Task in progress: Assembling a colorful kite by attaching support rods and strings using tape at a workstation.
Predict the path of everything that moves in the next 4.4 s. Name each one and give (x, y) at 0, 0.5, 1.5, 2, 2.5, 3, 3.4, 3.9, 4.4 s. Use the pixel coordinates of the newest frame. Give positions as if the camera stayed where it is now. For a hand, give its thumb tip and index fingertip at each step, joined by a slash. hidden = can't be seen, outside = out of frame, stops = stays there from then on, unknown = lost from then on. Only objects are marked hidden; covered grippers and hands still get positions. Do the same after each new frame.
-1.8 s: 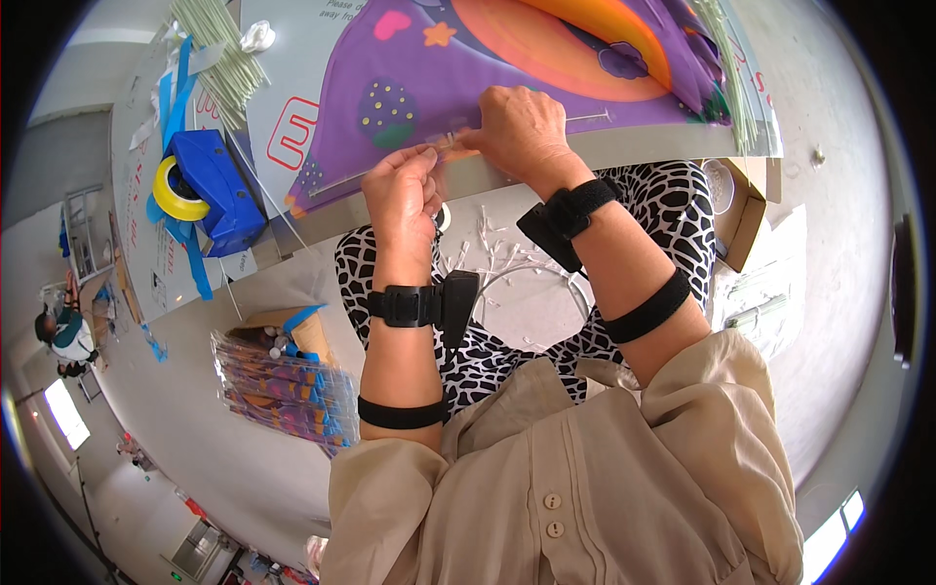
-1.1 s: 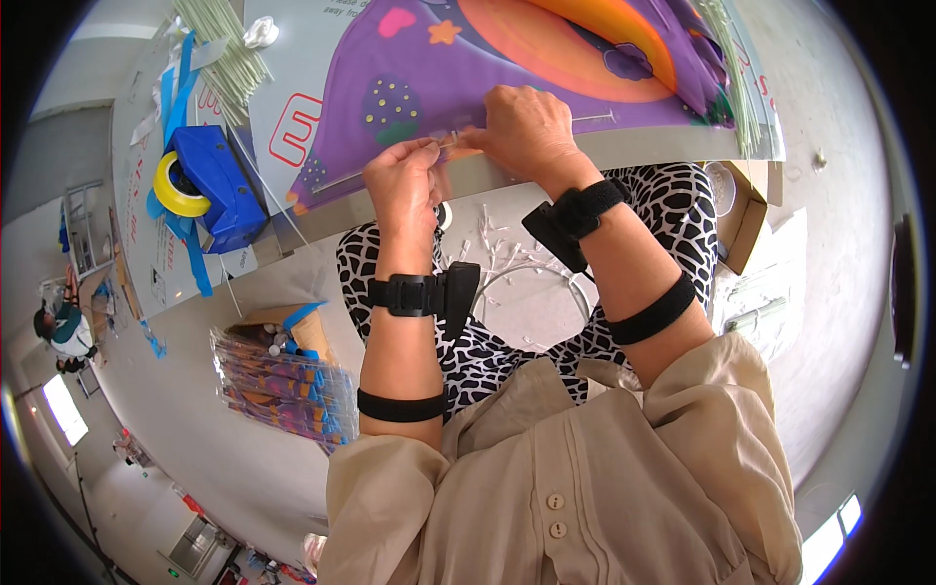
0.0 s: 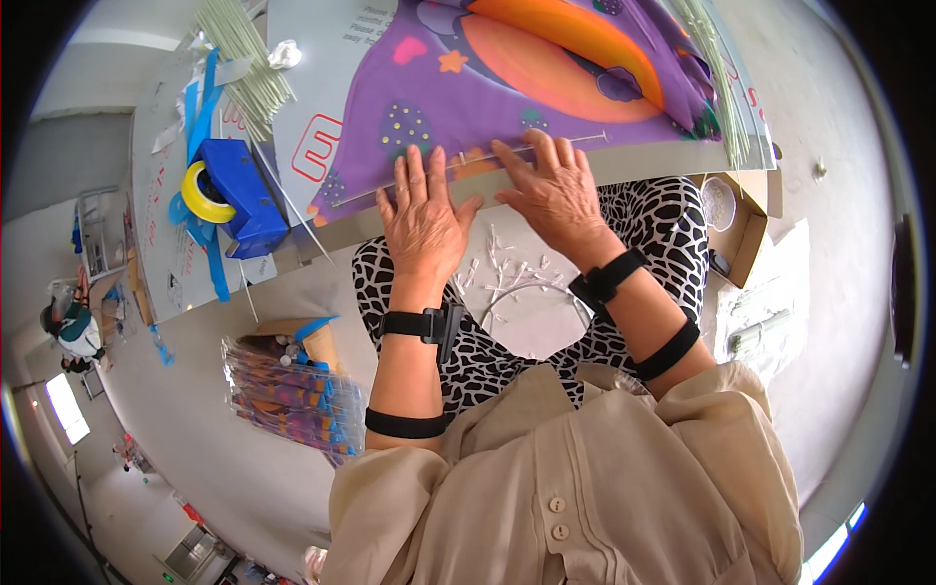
purple patterned kite sheet: (500, 85) (487, 79) (485, 72) (486, 62) (519, 31) (505, 42) (506, 34) outside (563, 14)
thin white rod with connector: (462, 159) (459, 159) (451, 143) hidden hidden hidden hidden hidden hidden
left hand: (471, 199)/(436, 150) (327, 206)/(318, 207) (271, 184)/(275, 193) (288, 185)/(294, 199) (313, 148)/(271, 141) (411, 25)/outside (346, 116)/(356, 103) (345, 197)/(353, 168) (338, 228)/(351, 172)
right hand: (506, 196)/(502, 146) (550, 181)/(578, 120) (564, 150)/(564, 132) (576, 93)/(576, 92) (580, 85)/(596, 88) (576, 114)/(597, 113) (588, 77)/(602, 89) (631, 22)/(638, 24) (737, 70)/(740, 78)

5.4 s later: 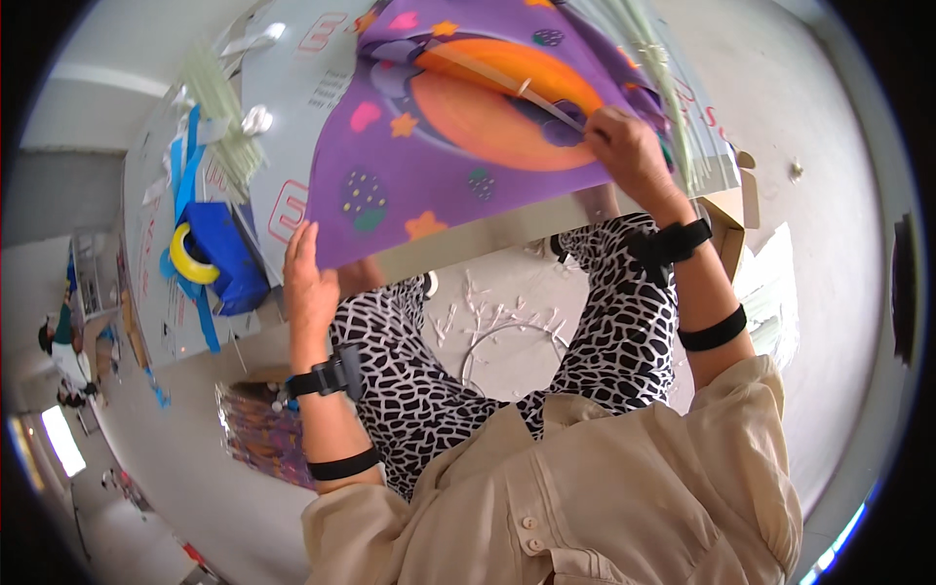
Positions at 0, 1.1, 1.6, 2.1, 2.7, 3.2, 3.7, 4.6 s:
thin white rod with connector: (525, 89) (422, 223) (415, 226) (417, 224) (417, 225) (416, 226) (419, 224) (409, 230)
left hand: (321, 269)/(313, 223) (402, 229)/(404, 227) (411, 228)/(411, 225) (413, 228)/(414, 223) (415, 226)/(414, 222) (415, 226)/(415, 225) (415, 225)/(414, 223) (319, 302)/(324, 317)
right hand: (593, 135)/(595, 132) (484, 203)/(479, 200) (451, 221)/(446, 212) (452, 221)/(447, 212) (448, 219)/(447, 209) (444, 220)/(441, 213) (446, 219)/(445, 212) (362, 301)/(368, 294)

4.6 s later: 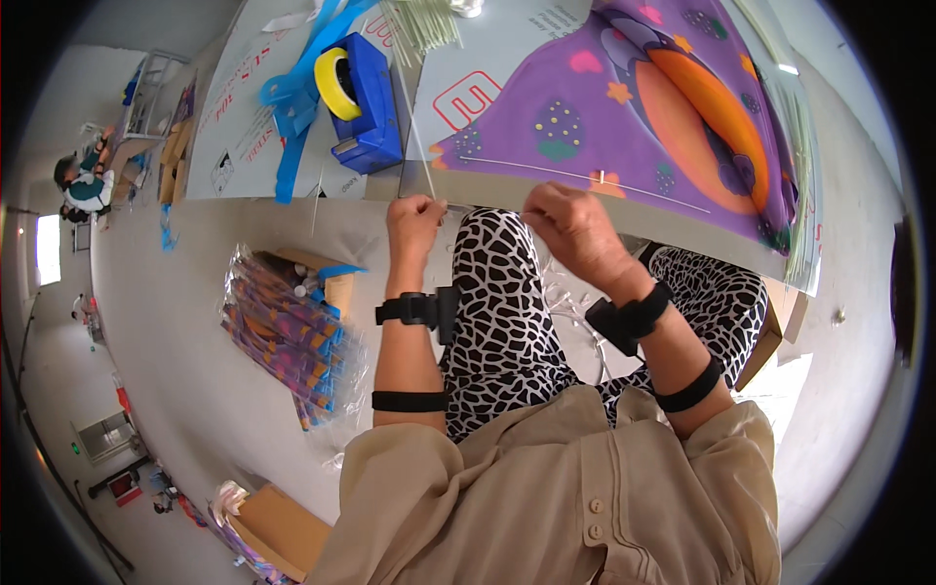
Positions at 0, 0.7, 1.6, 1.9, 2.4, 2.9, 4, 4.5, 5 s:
long clear tape strip: hidden (364, 243) (439, 344) (434, 372) (445, 257) (413, 267) hidden hidden hidden
left hand: (446, 199)/(441, 217) (323, 183)/(321, 176) (433, 396)/(437, 403) (435, 425)/(435, 433) (425, 437)/(425, 441) (428, 437)/(424, 441) (389, 418)/(384, 420) (417, 285)/(421, 280) (432, 195)/(434, 196)
right hand: (529, 217)/(536, 214) (428, 306)/(432, 318) (421, 296)/(424, 308) (426, 302)/(432, 315) (441, 143)/(442, 146) (373, 146)/(376, 149) (429, 127)/(432, 127) (769, 241)/(768, 242) (740, 236)/(742, 239)

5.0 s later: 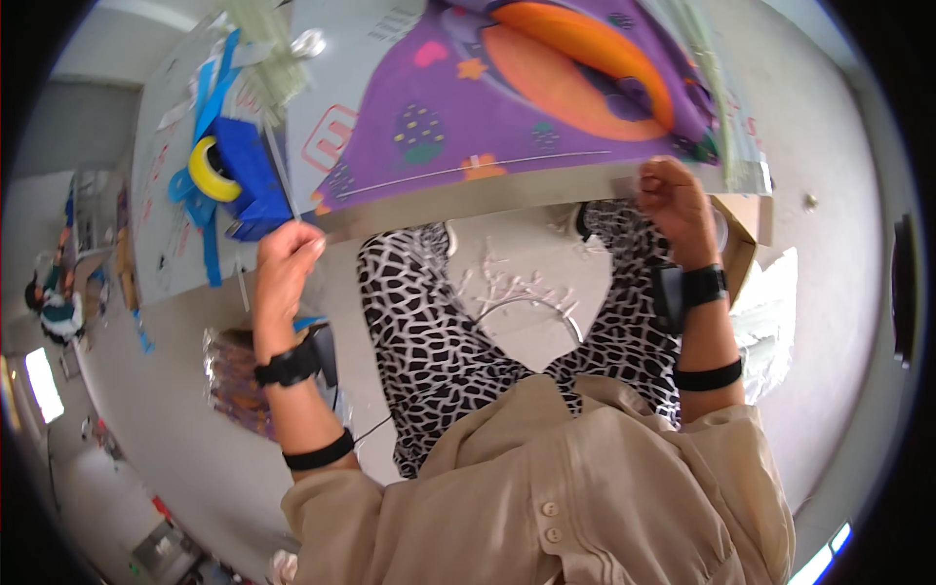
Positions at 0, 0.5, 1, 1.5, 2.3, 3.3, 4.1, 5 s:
left hand: (321, 244)/(323, 244) (328, 195)/(331, 195) (337, 193)/(338, 196) (326, 195)/(327, 198) (327, 195)/(327, 198) (335, 195)/(332, 196) (339, 200)/(330, 202) (333, 202)/(322, 204)
right hand: (652, 162)/(655, 164) (634, 152)/(640, 161) (631, 150)/(636, 159) (615, 152)/(626, 162) (608, 153)/(624, 161) (612, 151)/(630, 161) (615, 149)/(636, 162) (629, 151)/(641, 150)

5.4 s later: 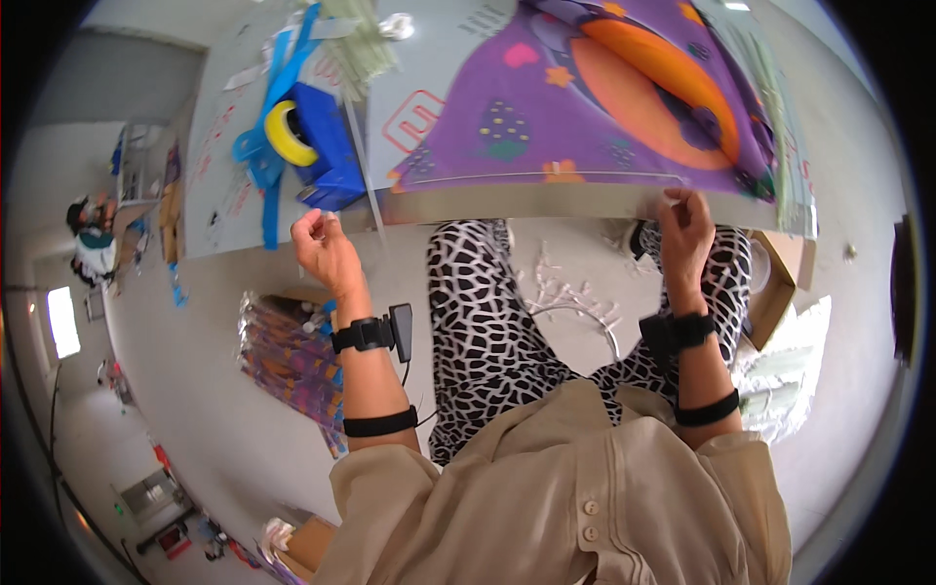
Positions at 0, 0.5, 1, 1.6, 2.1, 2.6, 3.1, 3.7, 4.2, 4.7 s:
left hand: (334, 212)/(323, 210) (313, 175)/(302, 161) (519, 233)/(497, 174) (280, 201)/(276, 199) (294, 173)/(287, 185) (319, 205)/(317, 218) (304, 184)/(288, 177) (304, 201)/(285, 202) (309, 226)/(288, 225) (356, 244)/(340, 248)
right hand: (663, 207)/(670, 201) (596, 235)/(603, 201) (545, 230)/(561, 164) (592, 234)/(624, 166) unknown

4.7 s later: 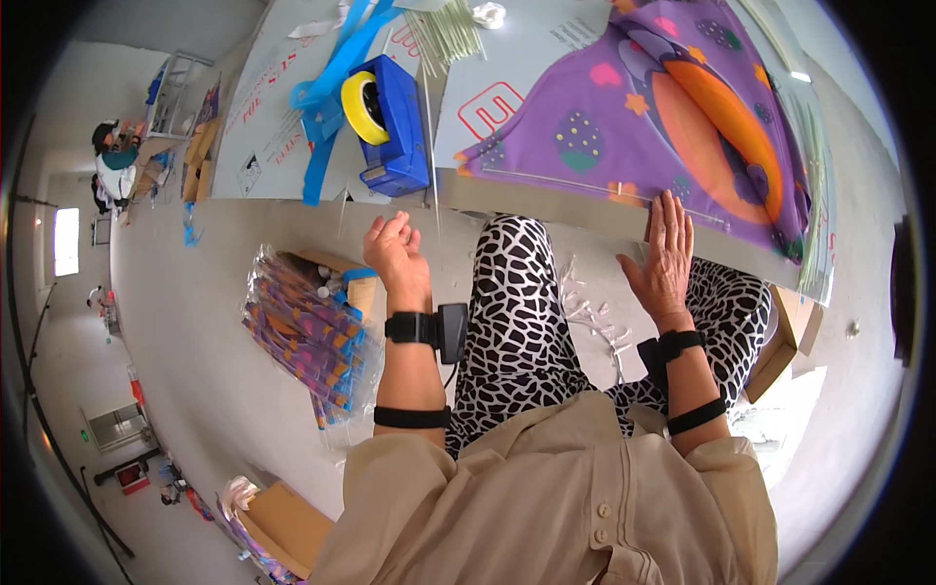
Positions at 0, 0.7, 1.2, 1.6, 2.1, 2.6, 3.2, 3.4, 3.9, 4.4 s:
small clear tape piece: hidden (592, 157) (603, 161) (603, 162) (605, 162) (583, 137) (593, 182) stops
left hand: (401, 216)/(381, 216) (603, 195)/(588, 168) (607, 194)/(596, 169) (609, 193)/(599, 172) (612, 191)/(604, 173) (581, 175)/(580, 147) (588, 183)/(593, 185) (590, 179)/(597, 186) (589, 181)/(596, 187) (587, 187)/(594, 187)
right hand: (629, 257)/(661, 197) (672, 240)/(676, 210) (668, 221)/(672, 201) (650, 203)/(655, 190) (622, 193)/(645, 191) (617, 192)/(645, 187) (626, 178)/(648, 190) (626, 180)/(649, 193) (624, 181)/(651, 194) (609, 193)/(645, 187)

